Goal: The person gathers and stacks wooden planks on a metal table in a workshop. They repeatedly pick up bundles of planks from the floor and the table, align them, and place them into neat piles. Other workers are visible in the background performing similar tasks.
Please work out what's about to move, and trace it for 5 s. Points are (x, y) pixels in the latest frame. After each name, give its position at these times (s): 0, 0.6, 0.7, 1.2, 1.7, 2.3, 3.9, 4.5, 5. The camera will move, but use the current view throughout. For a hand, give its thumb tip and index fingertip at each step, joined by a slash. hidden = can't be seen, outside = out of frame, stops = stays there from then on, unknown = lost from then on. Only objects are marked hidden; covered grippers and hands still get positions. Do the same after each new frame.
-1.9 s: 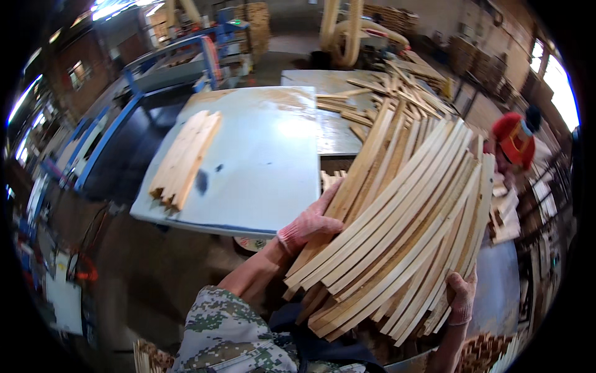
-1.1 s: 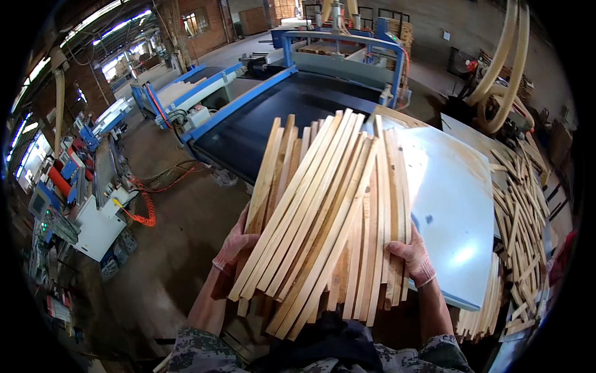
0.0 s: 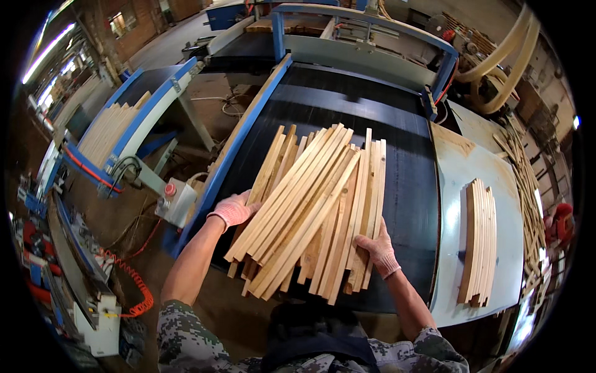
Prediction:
large bundle of wooden strips: (310, 213) (285, 187) (287, 186) (283, 186) (339, 204) (342, 199) stops
small neat stack of wooden strips: (479, 242) (479, 242) (479, 242) (479, 242) (479, 242) (470, 239) (412, 221) hidden hidden
left hand: (262, 205)/(253, 191) (273, 196)/(258, 149) (271, 189)/(256, 147) (255, 182)/(249, 173) (365, 230)/(345, 220) (409, 256)/(402, 234) (390, 230)/(383, 203) (395, 361)/(404, 355) outside
right hand: (357, 238)/(370, 215) (314, 210)/(342, 204) (314, 209)/(344, 198) (263, 204)/(299, 195) (387, 226)/(400, 211) (481, 222)/(494, 217) (428, 228)/(425, 233) outside outside

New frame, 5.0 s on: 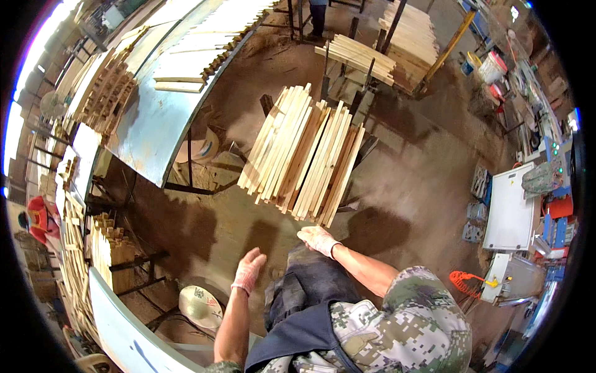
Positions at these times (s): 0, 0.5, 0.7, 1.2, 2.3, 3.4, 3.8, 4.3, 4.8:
large bundle of pale and reddish wooden strips: (303, 152) (307, 151) (305, 148) (305, 156) (282, 201) (242, 188) (149, 273) (156, 352) (150, 359)
left hand: (264, 256)/(257, 248) (260, 180)/(252, 178) (268, 189)/(258, 181) (254, 173)/(248, 175) (247, 194)/(249, 198) (208, 216)/(218, 213) (153, 304)/(160, 296) (169, 367)/(182, 361) outside
right hand: (297, 235)/(300, 234) (276, 184)/(297, 183) (284, 184)/(299, 188) (324, 185)/(347, 177) (304, 226)/(307, 231) (290, 197)/(294, 191) (164, 242)/(167, 234) (140, 325)/(142, 323) (135, 343)/(129, 329)

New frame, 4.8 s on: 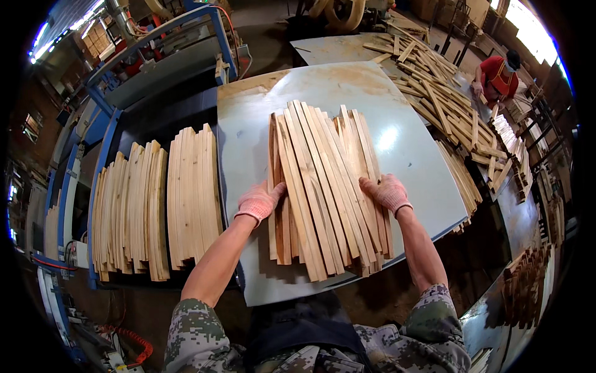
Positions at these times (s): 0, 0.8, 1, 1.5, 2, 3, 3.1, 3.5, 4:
large bundle of pale and reddish wooden strips: (326, 189) (323, 190) (323, 190) (323, 190) (323, 190) (323, 190) (323, 190) (323, 190) (348, 242)
handful of wooden strips: (277, 191) (250, 201) (172, 198) (167, 206) (146, 217) (146, 217) (146, 217) (146, 217) hidden
left hand: (284, 185)/(265, 180) (248, 190)/(241, 187) (178, 194)/(167, 188) (173, 198)/(165, 194) (165, 204)/(153, 186) (87, 278)/(74, 273) (90, 295)/(83, 287) (160, 343)/(171, 326) (261, 317)/(262, 294)
right hand: (362, 183)/(380, 179) (379, 172)/(386, 163) (398, 162)/(408, 145) (246, 234)/(257, 196) (219, 213)/(235, 195) (226, 204)/(232, 194) (221, 224)/(229, 211) (236, 309)/(248, 288) (333, 280)/(372, 239)

